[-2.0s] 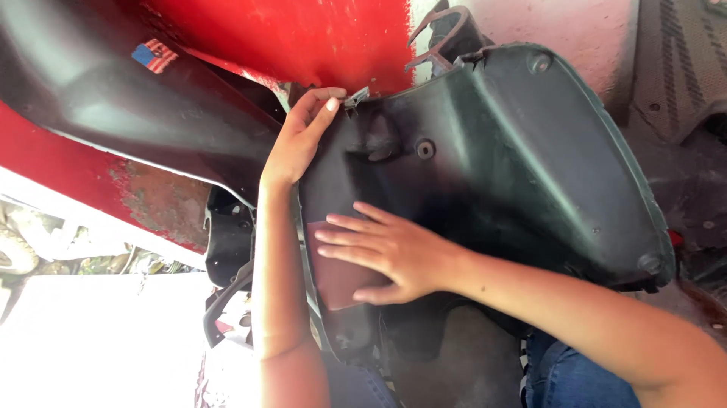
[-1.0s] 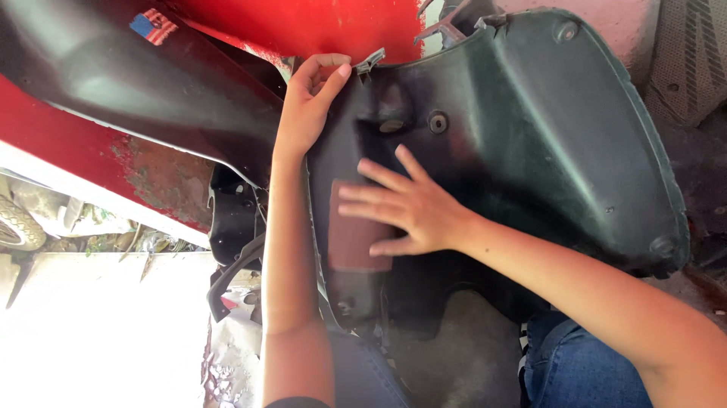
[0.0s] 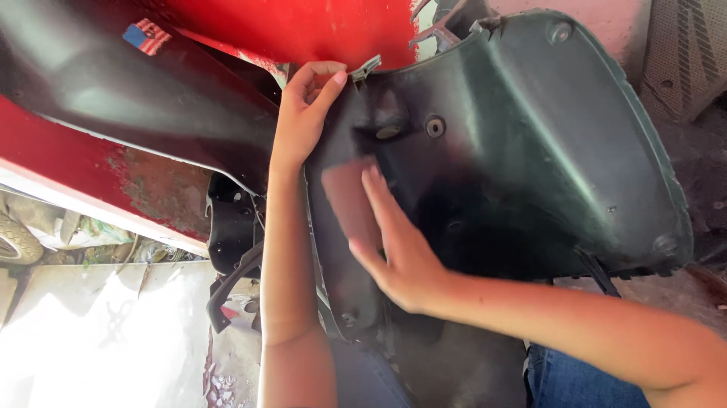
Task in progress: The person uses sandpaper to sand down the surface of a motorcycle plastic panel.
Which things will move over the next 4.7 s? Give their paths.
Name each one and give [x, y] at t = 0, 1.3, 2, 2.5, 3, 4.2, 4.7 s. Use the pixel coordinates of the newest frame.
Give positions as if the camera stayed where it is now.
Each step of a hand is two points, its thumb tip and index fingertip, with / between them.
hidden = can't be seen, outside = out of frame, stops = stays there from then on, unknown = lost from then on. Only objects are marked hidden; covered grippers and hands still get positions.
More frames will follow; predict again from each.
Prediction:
reddish-brown sandpaper sheet: [357, 207] [373, 202] [379, 184] [375, 190] [381, 193] [379, 232] [376, 206]
right hand: [353, 241]/[376, 168] [370, 221]/[387, 167] [386, 205]/[395, 158] [377, 219]/[394, 159] [379, 231]/[395, 174] [384, 259]/[403, 198] [386, 236]/[398, 180]

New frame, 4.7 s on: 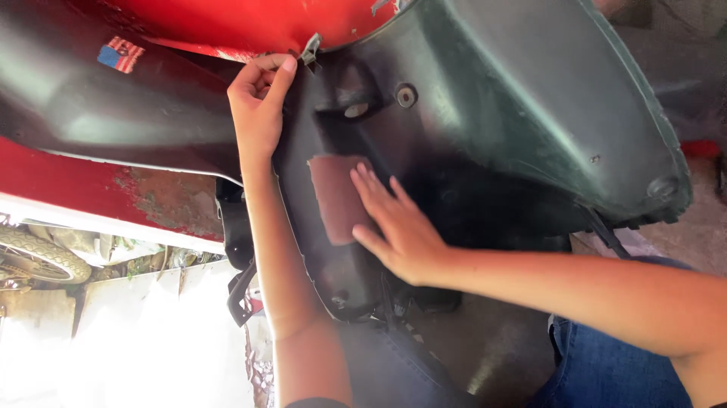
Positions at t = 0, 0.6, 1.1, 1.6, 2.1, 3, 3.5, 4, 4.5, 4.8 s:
reddish-brown sandpaper sheet: [342, 198] [337, 184] [366, 189] [379, 188] [414, 150] [398, 149] [385, 164] [393, 150] [385, 149] [393, 136]
left hand: [290, 65]/[290, 62] [291, 63]/[292, 61] [292, 63]/[292, 59] [293, 64]/[293, 60] [293, 65]/[293, 61] [296, 62]/[295, 59] [297, 61]/[297, 58] [301, 61]/[301, 58] [306, 59]/[306, 60] [306, 60]/[306, 62]
right hand: [357, 227]/[360, 167] [351, 209]/[356, 149] [387, 227]/[363, 160] [415, 217]/[381, 162] [438, 188]/[425, 128] [393, 187]/[394, 149] [383, 186]/[402, 158] [396, 168]/[407, 145] [392, 164]/[403, 146] [389, 165]/[419, 121]

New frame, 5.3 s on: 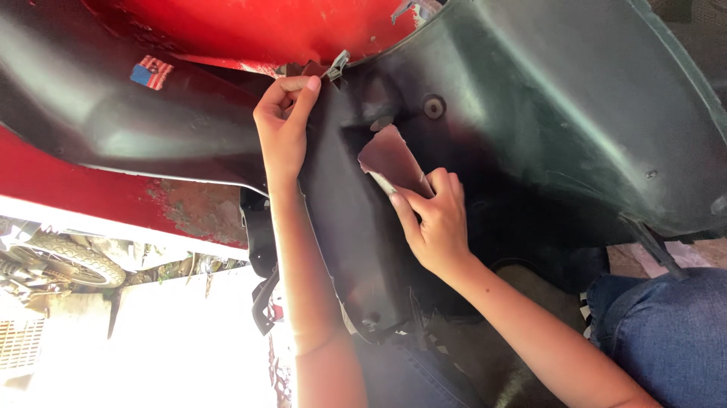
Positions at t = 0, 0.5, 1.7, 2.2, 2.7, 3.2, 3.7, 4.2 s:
reddish-brown sandpaper sheet: [394, 164] [417, 154] [398, 162] [400, 162] [424, 160] [408, 170] [406, 161] [408, 156]
right hand: [396, 193]/[392, 180] [407, 187]/[406, 181] [397, 191]/[394, 178] [402, 197]/[395, 180] [416, 194]/[406, 176] [412, 196]/[433, 164] [411, 190]/[427, 154] [415, 183]/[426, 154]

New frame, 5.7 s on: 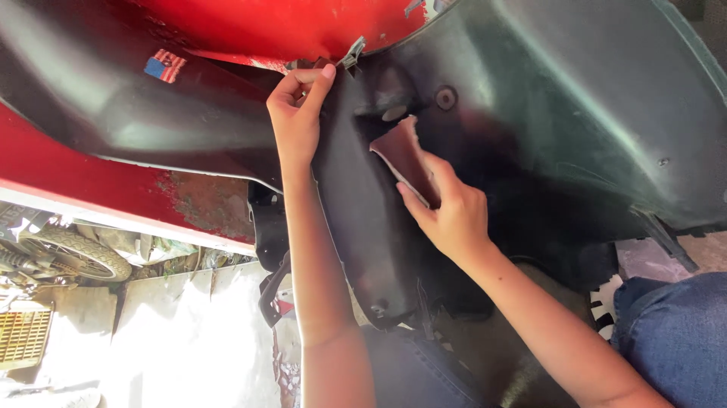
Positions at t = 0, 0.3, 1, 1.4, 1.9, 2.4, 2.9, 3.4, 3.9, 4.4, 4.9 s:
reddish-brown sandpaper sheet: [406, 160] [411, 153] [418, 156] [420, 155] [416, 159] [415, 176] [428, 152] [385, 154] [420, 147] [441, 139] [445, 151]
left hand: [327, 71]/[328, 78] [325, 71]/[327, 77] [323, 70]/[325, 77] [323, 70]/[325, 78] [322, 72]/[323, 86] [320, 75]/[320, 91] [316, 76]/[314, 100] [317, 77]/[312, 106] [321, 87]/[317, 114] [331, 74]/[327, 100] [336, 74]/[331, 97]
right hand: [405, 182]/[428, 148] [416, 177]/[432, 150] [422, 175]/[430, 155] [424, 176]/[437, 152] [413, 184]/[425, 148] [416, 196]/[432, 157] [422, 175]/[436, 145] [401, 185]/[415, 148] [424, 184]/[438, 142] [435, 179]/[480, 120] [434, 185]/[439, 151]

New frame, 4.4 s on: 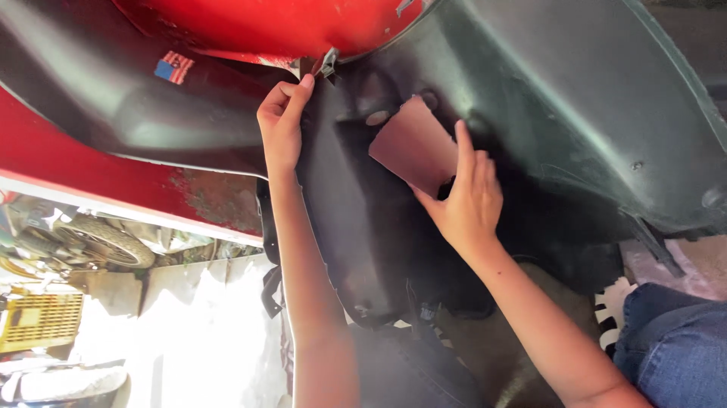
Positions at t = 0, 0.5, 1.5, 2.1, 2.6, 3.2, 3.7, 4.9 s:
reddish-brown sandpaper sheet: [416, 147] [422, 158] [404, 157] [420, 147] [433, 150] [418, 172] [464, 139] [521, 118]
left hand: [305, 81]/[302, 107] [308, 82]/[305, 104] [307, 80]/[304, 104] [306, 80]/[302, 107] [310, 77]/[304, 105] [309, 79]/[306, 101] [312, 79]/[307, 104] [331, 86]/[314, 105]
right hand: [412, 187]/[453, 129] [412, 191]/[415, 158] [404, 192]/[395, 165] [415, 188]/[407, 160] [432, 189]/[425, 161] [428, 201]/[423, 172] [449, 184]/[451, 152] [556, 148]/[525, 111]

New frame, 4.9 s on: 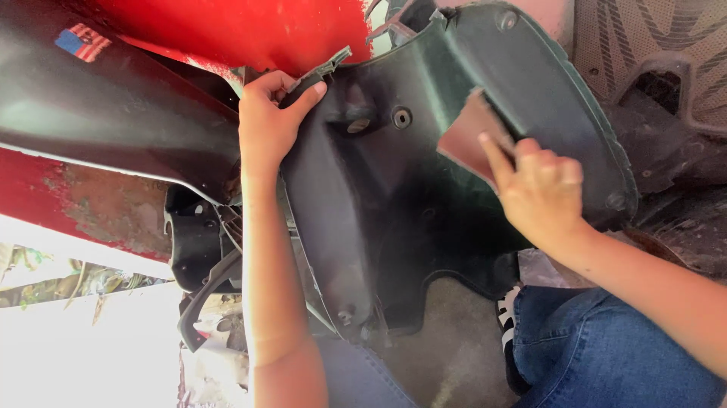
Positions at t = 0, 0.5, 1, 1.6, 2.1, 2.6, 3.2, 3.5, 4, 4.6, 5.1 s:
reddish-brown sandpaper sheet: [480, 141] [507, 90] [489, 125] [495, 132] [479, 101] [487, 120] [470, 128] [486, 132] [465, 151] [478, 118] [399, 188]
right hand: [506, 167]/[484, 135] [522, 136]/[509, 98] [480, 151]/[484, 118] [489, 168]/[477, 129] [470, 130]/[456, 89] [481, 148]/[460, 108] [470, 160]/[446, 122] [478, 161]/[466, 117] [479, 172]/[451, 136] [461, 161]/[462, 112] [396, 222]/[393, 174]

